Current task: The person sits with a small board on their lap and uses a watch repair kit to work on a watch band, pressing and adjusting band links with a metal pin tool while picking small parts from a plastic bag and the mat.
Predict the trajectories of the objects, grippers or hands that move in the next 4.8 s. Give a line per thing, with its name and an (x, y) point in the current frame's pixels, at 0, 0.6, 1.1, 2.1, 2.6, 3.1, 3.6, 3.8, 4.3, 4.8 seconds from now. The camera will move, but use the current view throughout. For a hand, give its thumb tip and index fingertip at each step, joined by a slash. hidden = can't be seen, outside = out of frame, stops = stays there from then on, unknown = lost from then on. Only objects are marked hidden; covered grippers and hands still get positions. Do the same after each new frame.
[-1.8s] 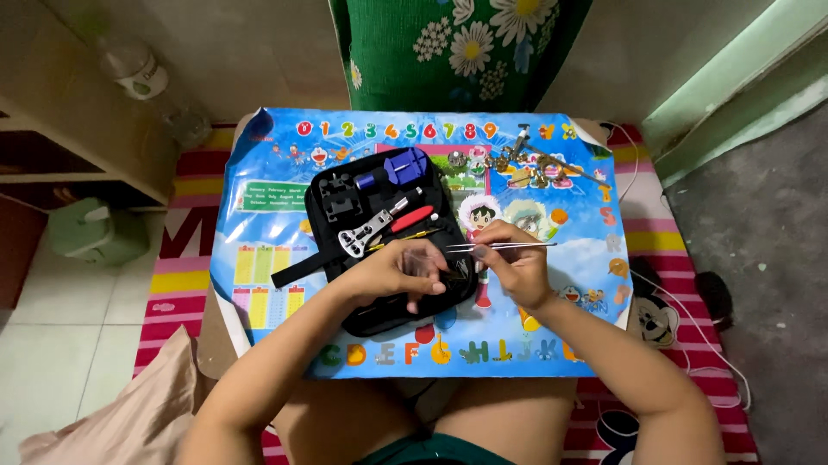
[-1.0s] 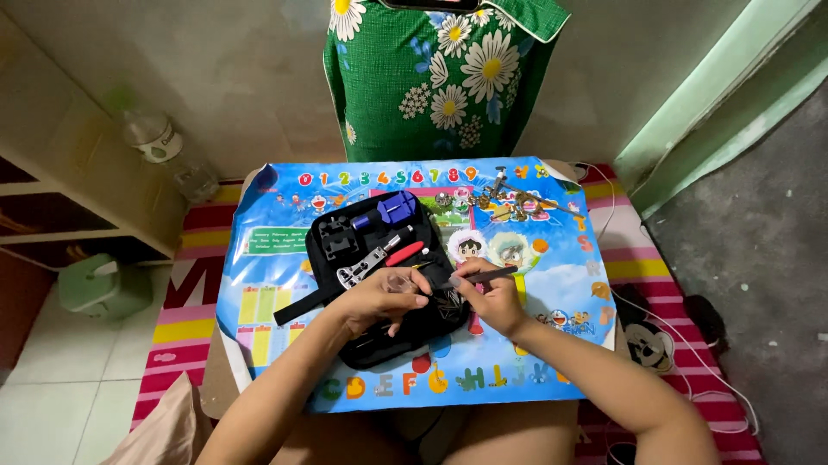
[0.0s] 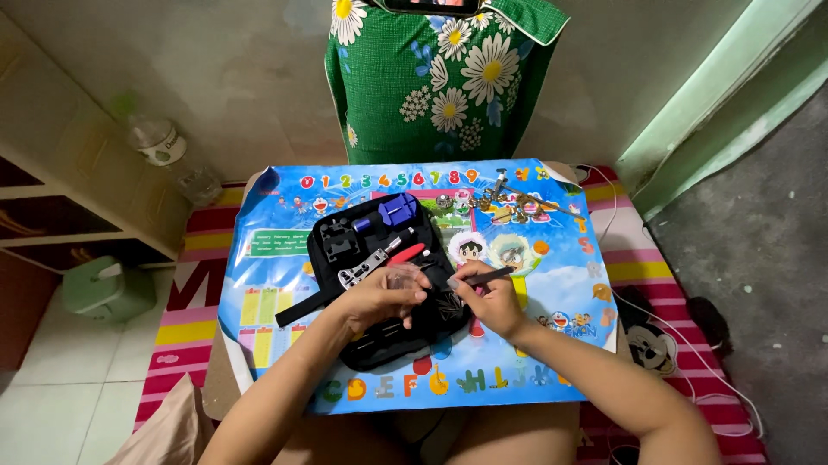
metal tweezers: (479, 279) (491, 262) (482, 342) (464, 351) (477, 341) (475, 341) (524, 318) (514, 305) (494, 312) (496, 284)
small clear plastic bag: (404, 279) (403, 284) (422, 310) (427, 321) (431, 314) (428, 308) (417, 289) (417, 284) (411, 285) (409, 283)
left hand: (423, 297)/(425, 284) (425, 304)/(430, 285) (429, 330)/(451, 306) (430, 335)/(446, 319) (438, 339)/(449, 324) (436, 327)/(449, 316) (430, 308)/(440, 294) (426, 308)/(436, 292) (426, 302)/(429, 295) (424, 301)/(428, 294)
right hand: (450, 282)/(451, 283) (473, 263)/(479, 296) (456, 326)/(447, 317) (445, 318)/(440, 315) (451, 318)/(448, 314) (449, 316)/(446, 314) (513, 294)/(480, 284) (540, 300)/(482, 285) (515, 299)/(460, 302) (505, 250)/(470, 287)

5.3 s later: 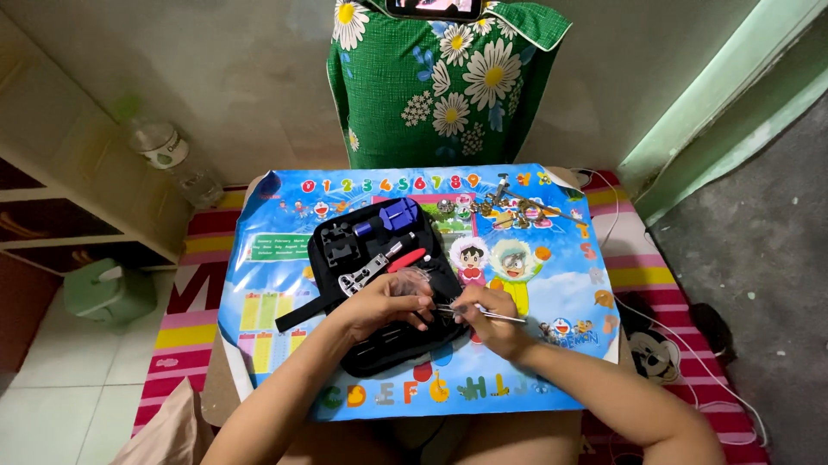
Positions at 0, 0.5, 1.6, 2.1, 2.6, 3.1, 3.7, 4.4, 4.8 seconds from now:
metal tweezers: (481, 313) (485, 301) (484, 283) (485, 284) (485, 282) (485, 281) (485, 282) (481, 282) (471, 287)
right hand: (462, 300)/(455, 318) (454, 293)/(457, 292) (461, 283)/(455, 279) (461, 282)/(454, 280) (462, 284)/(457, 280) (463, 284)/(461, 283) (464, 285)/(462, 283) (457, 282)/(458, 288) (456, 285)/(455, 291)

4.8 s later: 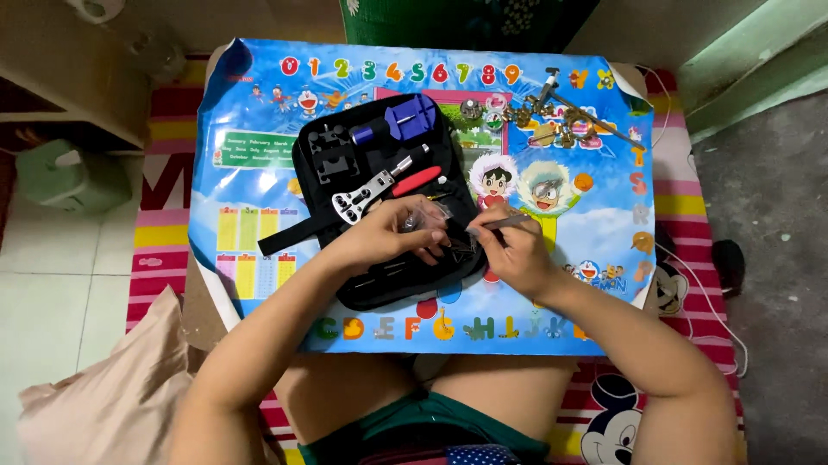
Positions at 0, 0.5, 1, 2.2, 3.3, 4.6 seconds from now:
metal tweezers: (492, 225) (528, 233) (516, 209) (520, 206) (538, 220) (490, 238)
left hand: (438, 235)/(442, 221) (438, 248)/(445, 234) (433, 237)/(440, 229) (435, 247)/(444, 238) stops
right hand: (474, 221)/(472, 228) (504, 233)/(499, 233) (486, 215)/(485, 219) (498, 203)/(494, 208) (510, 218)/(511, 221) (470, 237)/(476, 240)

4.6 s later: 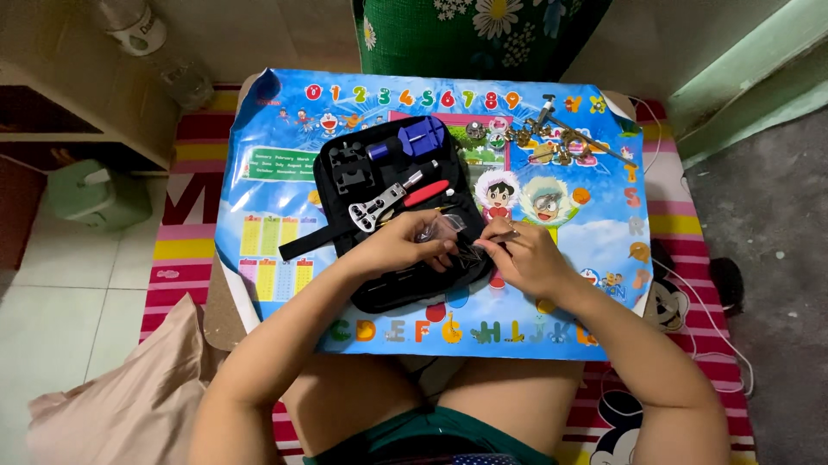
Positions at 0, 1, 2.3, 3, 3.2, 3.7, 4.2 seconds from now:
metal tweezers: (498, 240) (527, 224) (521, 220) (530, 215) (513, 223) (525, 217) (509, 236)
right hand: (479, 238)/(485, 242) (496, 228)/(497, 233) (493, 226)/(491, 228) (510, 213)/(509, 216) (494, 224)/(494, 224) (499, 219)/(498, 221) (486, 240)/(486, 243)

